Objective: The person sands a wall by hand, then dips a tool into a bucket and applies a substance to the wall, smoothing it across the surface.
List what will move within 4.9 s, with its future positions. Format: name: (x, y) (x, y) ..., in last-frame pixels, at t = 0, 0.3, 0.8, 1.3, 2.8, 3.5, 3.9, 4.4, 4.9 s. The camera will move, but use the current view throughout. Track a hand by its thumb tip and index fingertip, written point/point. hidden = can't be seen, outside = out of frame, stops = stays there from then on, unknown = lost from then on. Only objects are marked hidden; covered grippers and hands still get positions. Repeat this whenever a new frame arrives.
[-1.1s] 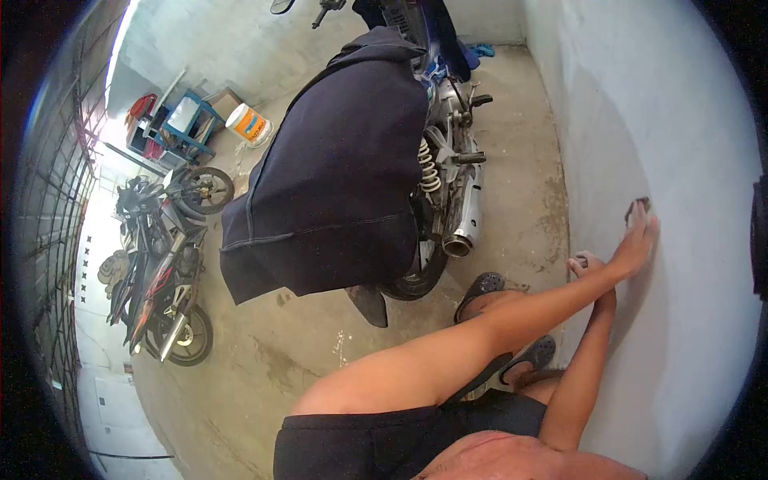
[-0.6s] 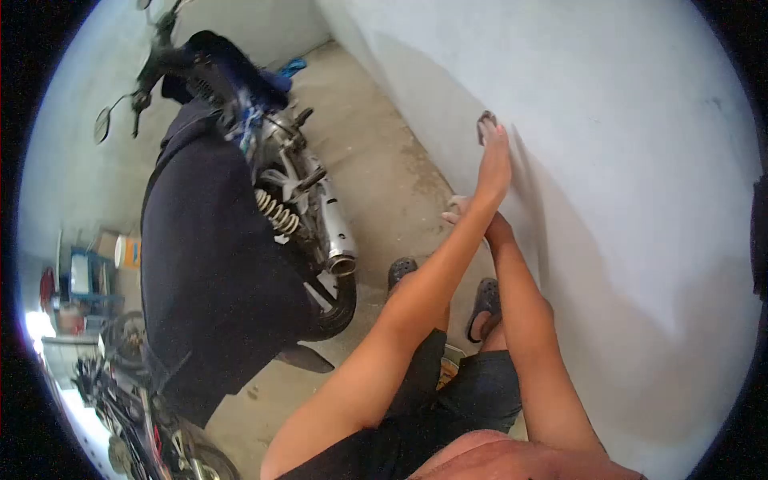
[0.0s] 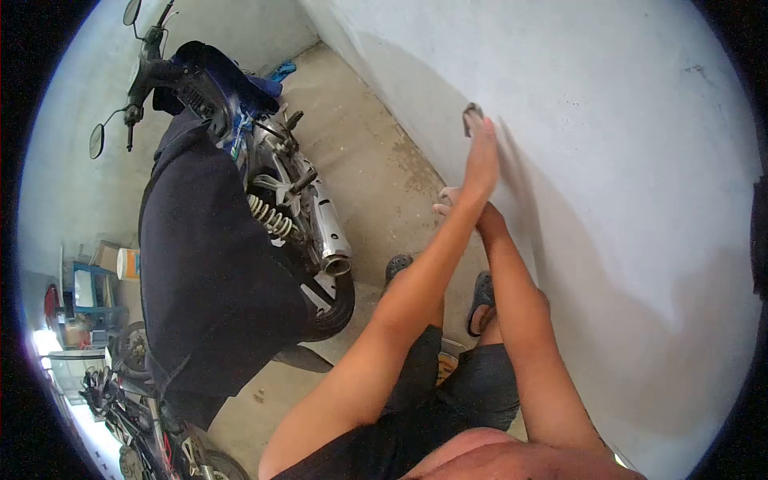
right hand: (432, 212)/(446, 199) (434, 208)/(445, 194) (436, 211)/(447, 200) (435, 211)/(445, 199) (445, 217)/(453, 200) (444, 210)/(453, 189) (448, 204)/(457, 181) (446, 214)/(455, 187) (445, 196)/(455, 165)

